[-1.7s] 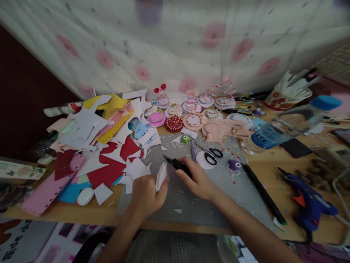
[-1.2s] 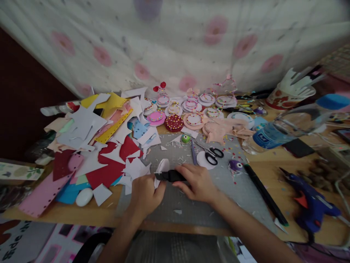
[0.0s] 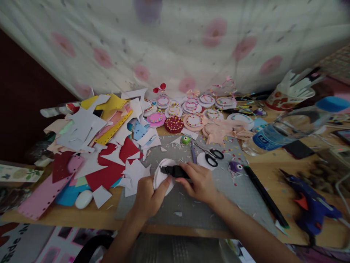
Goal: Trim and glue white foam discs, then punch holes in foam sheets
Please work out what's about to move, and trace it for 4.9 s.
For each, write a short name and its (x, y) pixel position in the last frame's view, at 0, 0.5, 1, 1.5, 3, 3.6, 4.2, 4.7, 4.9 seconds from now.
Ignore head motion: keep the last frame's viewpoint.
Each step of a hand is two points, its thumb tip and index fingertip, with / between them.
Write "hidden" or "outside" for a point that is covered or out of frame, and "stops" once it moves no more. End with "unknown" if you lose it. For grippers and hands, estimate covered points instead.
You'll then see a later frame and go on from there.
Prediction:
black utility knife: (178, 172) (193, 153) (189, 166) (192, 161) (184, 165) (189, 161) (181, 176) (182, 175) (195, 159)
stack of white foam discs: (165, 176) (160, 178) (168, 181) (174, 174) (168, 182) (164, 182) (163, 174) (163, 174) (165, 187)
left hand: (170, 178)/(163, 194) (160, 177)/(161, 179) (160, 172)/(160, 170) (185, 186)/(167, 158) (171, 187)/(177, 175) (168, 176)/(177, 168) (178, 179)/(169, 167) (179, 186)/(171, 171) (176, 198)/(170, 177)
right hand: (178, 175)/(178, 165) (188, 156)/(186, 159) (179, 174)/(179, 170) (180, 164)/(181, 162) (180, 168)/(182, 168) (186, 165)/(186, 164) (178, 184)/(179, 177) (180, 177)/(184, 172) (186, 165)/(189, 162)

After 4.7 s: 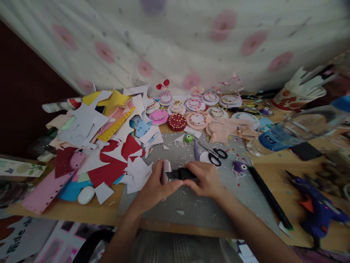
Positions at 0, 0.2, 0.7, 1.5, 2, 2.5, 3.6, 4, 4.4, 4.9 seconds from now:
black utility knife: (185, 174) (198, 158) (183, 178) (186, 176) (188, 175) (199, 155) (197, 155) (190, 172) (190, 165) (203, 151)
stack of white foam discs: (166, 172) (168, 186) (164, 176) (166, 175) (167, 177) (166, 180) (169, 183) (173, 178) stops
left hand: (182, 184)/(173, 170) (178, 197)/(173, 176) (172, 190)/(168, 173) (171, 190)/(169, 165) (172, 191)/(168, 161) (173, 194)/(171, 166) (163, 169)/(180, 168) (181, 191)/(182, 169) (176, 196)/(178, 165) (183, 200)/(175, 160)
right hand: (183, 175)/(187, 171) (190, 163)/(192, 161) (178, 188)/(184, 179) (181, 183)/(187, 176) (184, 183)/(188, 174) (192, 157)/(194, 158) (192, 156)/(194, 159) (185, 181)/(186, 172) (185, 172)/(190, 167) (200, 154)/(200, 158)

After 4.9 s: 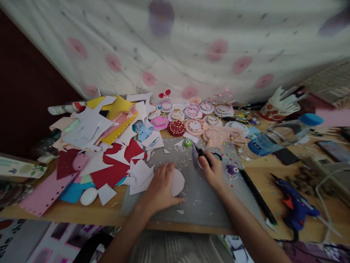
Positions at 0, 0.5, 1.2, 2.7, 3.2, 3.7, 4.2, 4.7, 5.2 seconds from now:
black utility knife: (202, 155) (204, 180) (208, 177) (208, 175) (208, 174) (185, 161) (188, 160) (192, 155) (196, 154)
stack of white foam discs: (175, 182) (171, 188) (183, 191) (179, 182) (177, 179) (169, 177) (172, 170) (166, 178) (164, 163)
left hand: (184, 200)/(177, 163) (163, 200)/(157, 176) (179, 209)/(188, 179) (173, 198)/(185, 172) (174, 192)/(178, 164) (162, 163)/(179, 174) (170, 169)/(171, 171) (167, 161)/(165, 174) (164, 162)/(174, 154)
right hand: (200, 158)/(199, 161) (201, 189)/(202, 179) (204, 185)/(204, 176) (205, 182)/(205, 174) (202, 177)/(203, 171) (179, 169)/(178, 159) (183, 165)/(182, 158) (187, 160)/(187, 153) (188, 161)/(189, 153)

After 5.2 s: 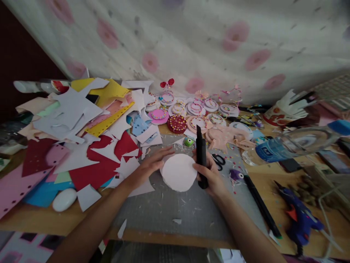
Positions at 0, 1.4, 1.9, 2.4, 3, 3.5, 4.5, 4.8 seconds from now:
black utility knife: (201, 156) (180, 169) (198, 153) (196, 154) (194, 161) stops
stack of white foam discs: (164, 165) (161, 157) (163, 157) (169, 163) (168, 169) (172, 173) (168, 167) (161, 164)
white foam disc: (179, 172) (173, 167) (173, 167) (173, 167) hidden hidden hidden hidden
left hand: (164, 164)/(175, 154) (158, 160)/(166, 150) (160, 162)/(165, 152) (168, 159)/(167, 148) (172, 174)/(170, 152) (172, 176)/(177, 168) (172, 175)/(178, 156) (167, 171)/(173, 152)
right hand: (192, 164)/(193, 154) (181, 177)/(178, 165) (192, 161)/(192, 154) (194, 155)/(193, 158) (192, 155)/(189, 160) (193, 160)/(186, 162) (191, 161)/(185, 158) (189, 169)/(187, 160)

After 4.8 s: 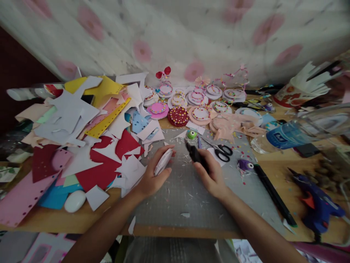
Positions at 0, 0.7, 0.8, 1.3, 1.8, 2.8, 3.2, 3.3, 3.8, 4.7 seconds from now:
black utility knife: (197, 157) (182, 171) (182, 170) (203, 151) (185, 165) (200, 151) (197, 149) (199, 148) (200, 147) (182, 169)
stack of white foam discs: (164, 161) (163, 161) (163, 161) (165, 166) (168, 162) (167, 163) (162, 160) (162, 161) (161, 157) (153, 166)
left hand: (170, 167)/(175, 148) (168, 161)/(173, 148) (168, 161)/(173, 148) (169, 164)/(175, 150) (172, 163)/(179, 149) (172, 161)/(175, 152) (160, 158)/(173, 146) (157, 158)/(174, 148) (161, 155)/(167, 149) (150, 159)/(153, 166)
right hand: (193, 165)/(190, 155) (183, 177)/(180, 165) (183, 176)/(180, 165) (196, 157)/(197, 149) (185, 173)/(184, 163) (194, 155)/(196, 148) (194, 152)/(193, 141) (194, 153)/(194, 142) (196, 153)/(194, 148) (190, 175)/(182, 158)

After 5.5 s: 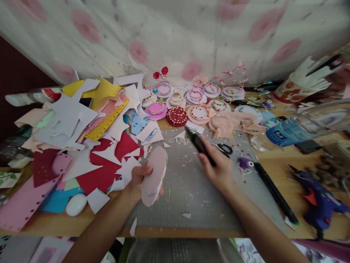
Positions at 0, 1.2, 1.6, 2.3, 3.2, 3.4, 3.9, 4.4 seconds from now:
black utility knife: (202, 147) (193, 147) (188, 150) (188, 153) stops
stack of white foam discs: (154, 175) (161, 164) (166, 170) (173, 175) (207, 189) (191, 196) (208, 199) (238, 201)
left hand: (151, 166)/(154, 173) (156, 164)/(175, 151) (170, 177)/(177, 157) (178, 188)/(186, 164) (148, 208)/(150, 193) (154, 214)/(160, 200) (140, 215)/(150, 203) (126, 219)/(138, 208)
right hand: (199, 159)/(198, 141) (194, 158)/(192, 141) (191, 158)/(186, 147) (197, 171)/(194, 180) (213, 194)/(209, 185) (198, 195)/(196, 189) (213, 203)/(212, 198) (243, 203)/(243, 191)

